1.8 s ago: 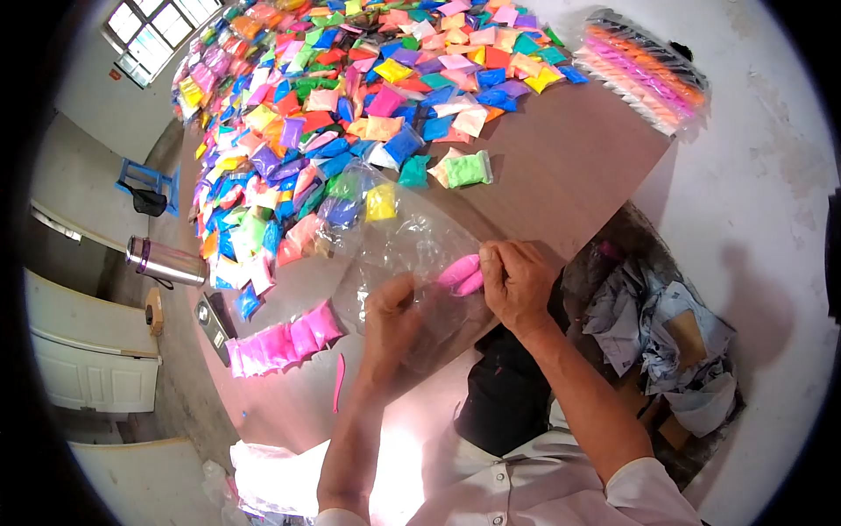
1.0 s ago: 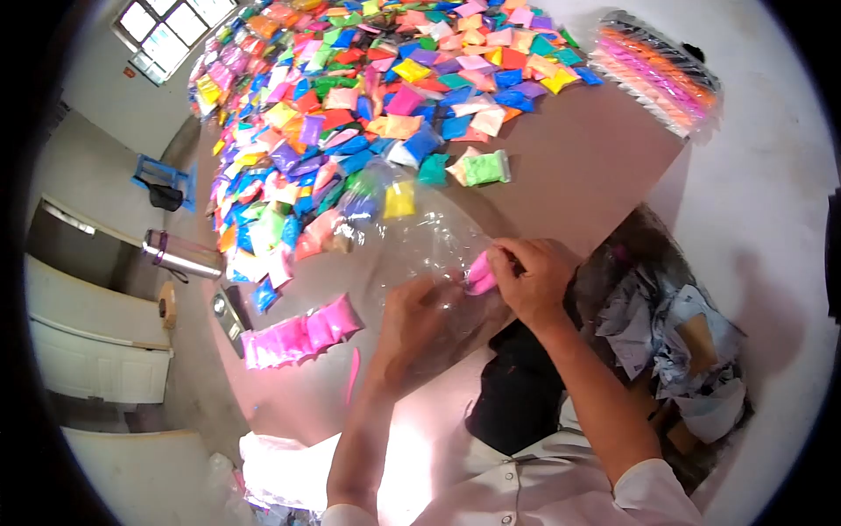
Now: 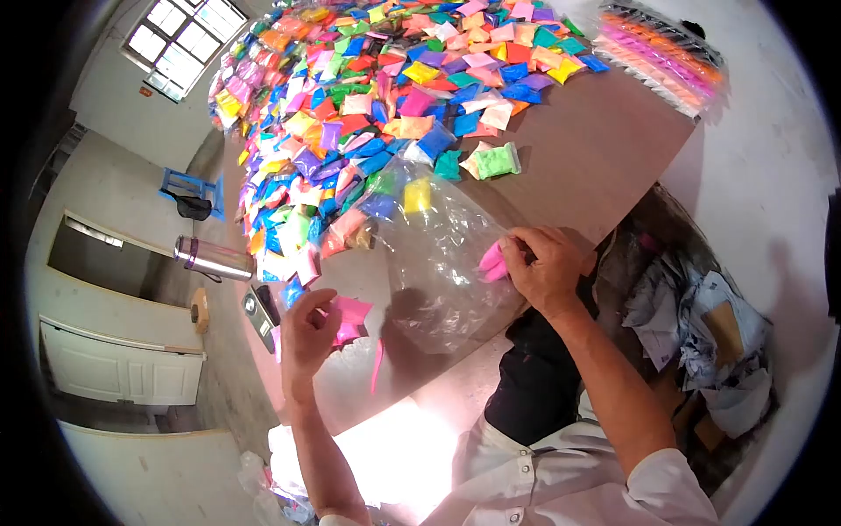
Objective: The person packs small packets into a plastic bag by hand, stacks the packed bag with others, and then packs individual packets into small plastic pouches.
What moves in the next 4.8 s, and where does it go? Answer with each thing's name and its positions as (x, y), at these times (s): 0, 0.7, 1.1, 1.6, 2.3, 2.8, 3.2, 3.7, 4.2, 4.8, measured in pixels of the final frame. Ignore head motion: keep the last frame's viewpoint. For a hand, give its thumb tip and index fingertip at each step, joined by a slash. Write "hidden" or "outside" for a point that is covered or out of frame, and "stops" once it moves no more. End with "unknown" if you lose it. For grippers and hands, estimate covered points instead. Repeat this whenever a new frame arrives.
clear plastic bag: (440, 260) (443, 256) (445, 262) (446, 261) (432, 262) (432, 266) (433, 265) (438, 263) (437, 258) (427, 275)
pink packet: (351, 313) (465, 256) (480, 249) (485, 251) (476, 264) (478, 263) (478, 261) (477, 258) (475, 253) hidden
pink packet: (345, 319) (345, 319) (345, 319) (345, 319) (345, 321) (346, 325) (413, 286) (458, 252) (467, 239) (463, 269)
left hand: (336, 313)/(333, 294) (455, 273)/(446, 266) (468, 269)/(462, 261) (467, 270)/(467, 264) (338, 322)/(337, 305) (337, 327)/(334, 307) (411, 299)/(403, 293) (448, 274)/(444, 261) (455, 260)/(451, 253) (451, 298)/(447, 281)
right hand: (506, 240)/(514, 237) (508, 241)/(513, 238) (506, 237)/(511, 236) (504, 240)/(506, 232) (494, 247)/(498, 241) (494, 246)/(498, 241) (497, 243)/(500, 240) (501, 236)/(498, 231) (490, 229)/(487, 221) (480, 256)/(484, 249)

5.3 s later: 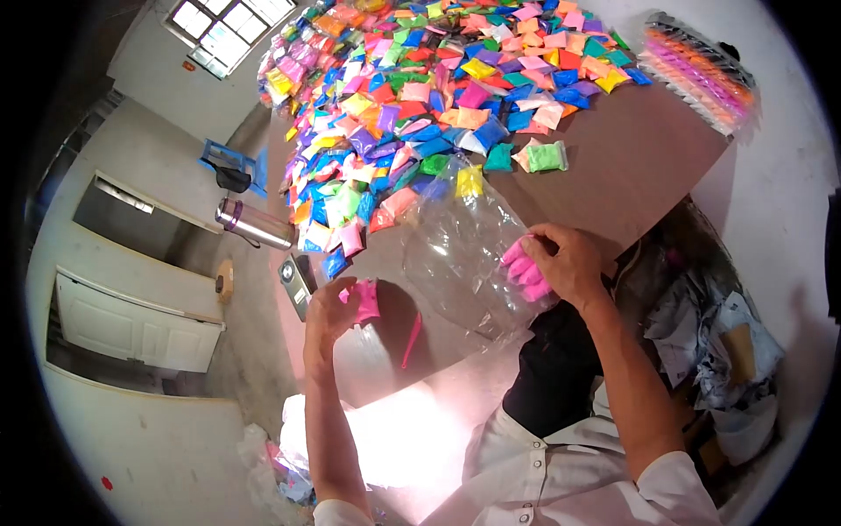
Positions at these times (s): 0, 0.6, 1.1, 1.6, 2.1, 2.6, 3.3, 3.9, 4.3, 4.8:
clear plastic bag: (473, 256) (476, 254) (483, 241) (479, 245) (471, 248) (477, 255) (487, 249) (483, 249) (482, 250) (479, 256)
pink packet: (364, 300) (422, 292) (487, 254) (506, 241) (507, 237) (506, 239) (507, 238) hidden hidden hidden
pink packet: hidden (371, 294) (371, 294) (371, 294) (371, 294) (372, 299) (464, 254) (498, 218) (499, 227) (493, 232)
left hand: (350, 293)/(347, 278) (419, 295)/(408, 289) (482, 264)/(474, 257) (489, 262)/(487, 245) (462, 274)/(461, 254) (368, 303)/(370, 283) (452, 268)/(442, 262) (477, 245)/(477, 233) (488, 253)/(482, 241) (416, 279)/(409, 264)
right hand: (526, 242)/(529, 236) (527, 241)/(531, 236) (528, 240)/(531, 236) (526, 242)/(527, 223) (524, 244)/(526, 226) (525, 244)/(527, 230) (526, 242)/(527, 229) (517, 226)/(517, 206) (514, 234)/(514, 211) (510, 238)/(512, 216)

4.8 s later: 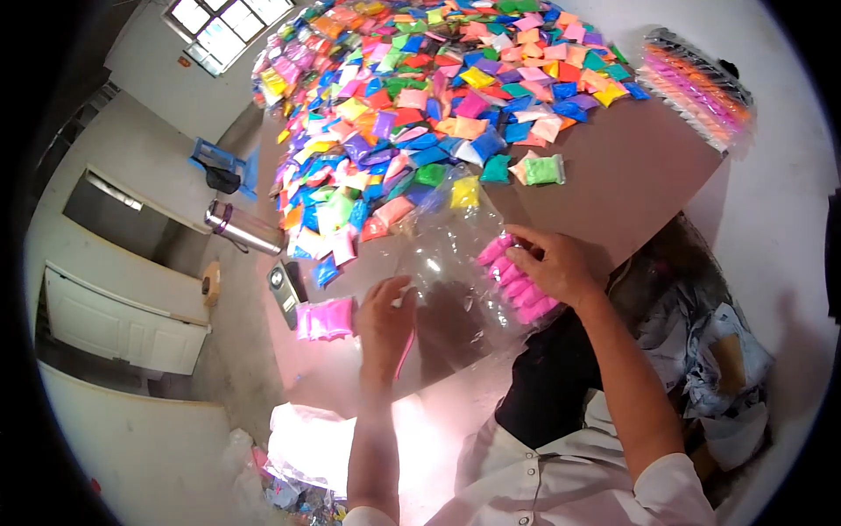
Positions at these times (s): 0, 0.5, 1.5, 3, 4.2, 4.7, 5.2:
clear plastic bag: (476, 270) (472, 272) (483, 261) (475, 269) (476, 276) (471, 283) (469, 295)
pink packet: (343, 317) (347, 316) (477, 243) (488, 237) hidden hidden hidden
pink packet: (330, 318) (330, 318) (330, 318) (367, 307) (476, 244) (473, 247) (472, 251)
left hand: (411, 291)/(404, 277) (347, 318)/(337, 295) (455, 258)/(459, 249) (358, 304)/(356, 295) (429, 259)/(448, 254) (451, 268)/(447, 254) (340, 311)/(337, 302)
right hand: (508, 252)/(510, 230) (510, 253)/(510, 231) (511, 252)/(512, 228) (508, 239)/(507, 223) (495, 244)/(492, 229) stops

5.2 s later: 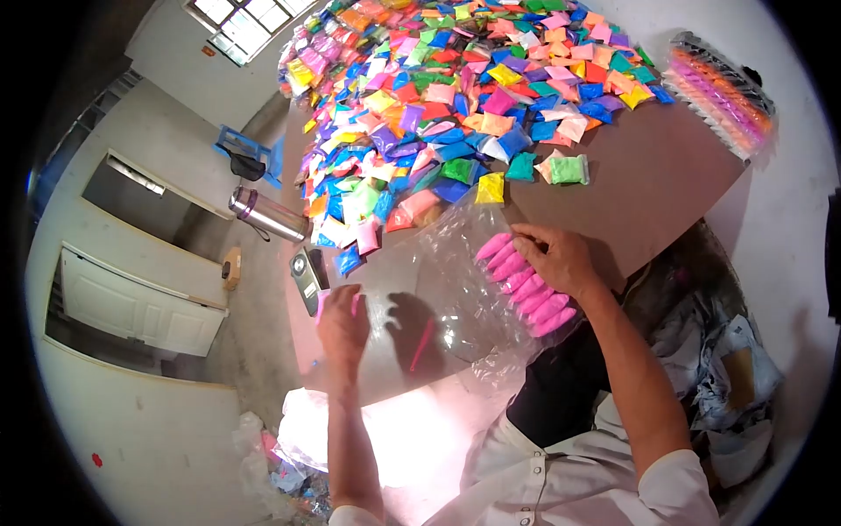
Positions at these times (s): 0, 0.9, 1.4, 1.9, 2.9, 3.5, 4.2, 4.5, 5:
clear plastic bag: (489, 289) (491, 290) (494, 278) (497, 278) (492, 277) (489, 288) (491, 286) (494, 281) (497, 271)
pink packet: (361, 307) (381, 312) (457, 245) (490, 232) (491, 227) (492, 231) (494, 230) (492, 230) hidden
pink packet: (347, 306) (347, 306) (347, 306) (347, 306) (347, 306) (384, 332) (381, 326) (429, 271) (467, 230)
left hand: (360, 299)/(358, 290) (375, 316)/(366, 306) (451, 258)/(445, 254) (463, 249)/(462, 243) (437, 271)/(438, 253) (376, 335)/(373, 324) (377, 333)/(371, 327) (423, 280)/(419, 278) (461, 248)/(455, 237)
right hand: (516, 242)/(516, 227) (517, 242)/(518, 229) (516, 242)/(516, 230) (517, 239)/(513, 218) (514, 237)/(508, 214) (513, 238)/(509, 216) (514, 238)/(511, 214) (514, 238)/(510, 214) (511, 225)/(507, 203)

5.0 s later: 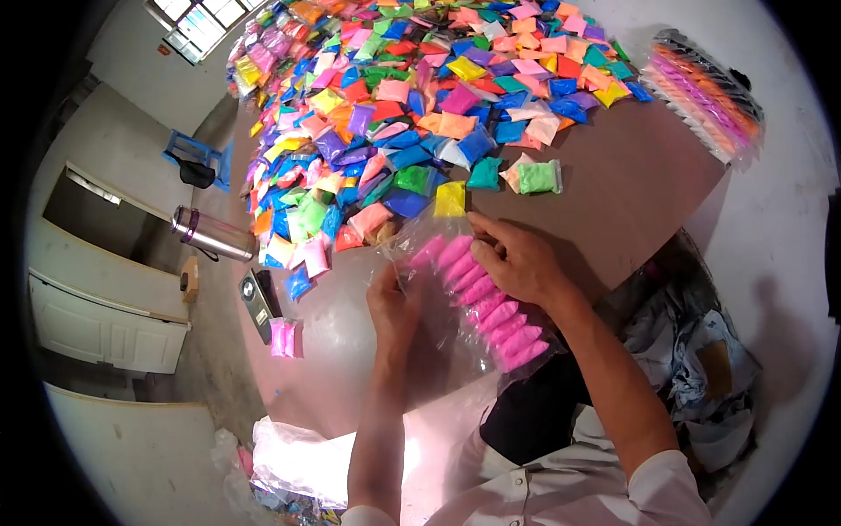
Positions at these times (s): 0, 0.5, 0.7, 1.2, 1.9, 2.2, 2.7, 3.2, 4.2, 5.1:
pink packet: (426, 252) (450, 242) (455, 234) (452, 238) (453, 238) (451, 238) hidden hidden hidden hidden
pink packet: (289, 338) (289, 338) (289, 338) (298, 340) (314, 342) (390, 297) (420, 242) (447, 228) stops
pink packet: (277, 337) (277, 337) (277, 337) (277, 337) (277, 337) (277, 337) (277, 337) (277, 337) (305, 356) (397, 252)
left hand: (420, 271)/(413, 258) (422, 263)/(427, 254) (430, 254)/(432, 245) (305, 323)/(296, 315) (308, 349)/(303, 346) (384, 304)/(383, 294) (411, 264)/(410, 254) (417, 250)/(425, 246) (305, 355)/(291, 350) (394, 263)/(388, 255)

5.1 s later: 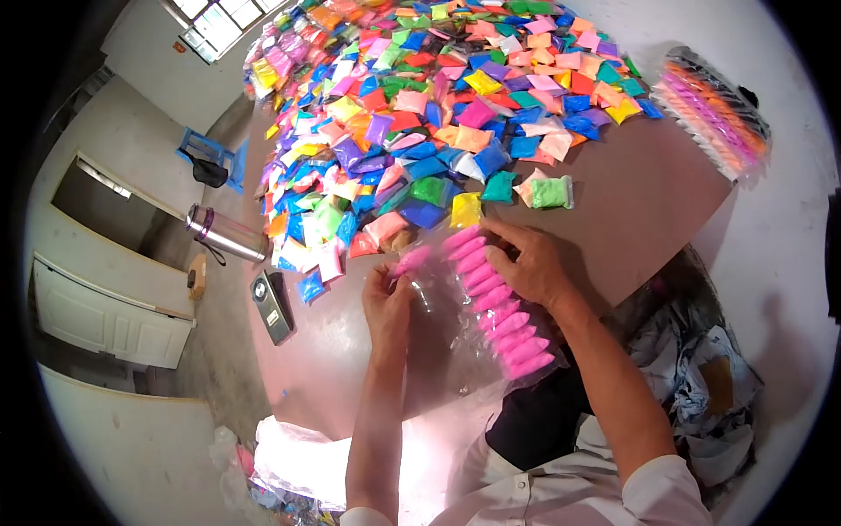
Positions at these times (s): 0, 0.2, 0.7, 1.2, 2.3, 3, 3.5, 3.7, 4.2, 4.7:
clear plastic bag: (476, 305) (480, 305) (478, 297) (473, 296) (449, 340) (418, 330) (417, 334) (411, 334) (406, 335) (396, 336)
pink packet: (411, 260) (430, 248) (458, 226) (465, 217) hidden hidden hidden hidden hidden hidden
left hand: (408, 271)/(403, 264) (421, 265)/(418, 257) (433, 250)/(437, 238) (426, 247)/(431, 238) (369, 417)/(358, 412) (385, 387)/(347, 364) (356, 369)/(342, 354) (348, 365)/(339, 351) (335, 337)/(339, 332) (331, 336)/(340, 332)
right hand: (491, 250)/(486, 225) (491, 250)/(487, 226) (490, 248)/(486, 217) (491, 250)/(487, 219) (501, 306)/(521, 281) (503, 321)/(506, 300) (412, 312)/(404, 279) (409, 316)/(415, 295) (388, 322)/(394, 311) (368, 319)/(364, 310)

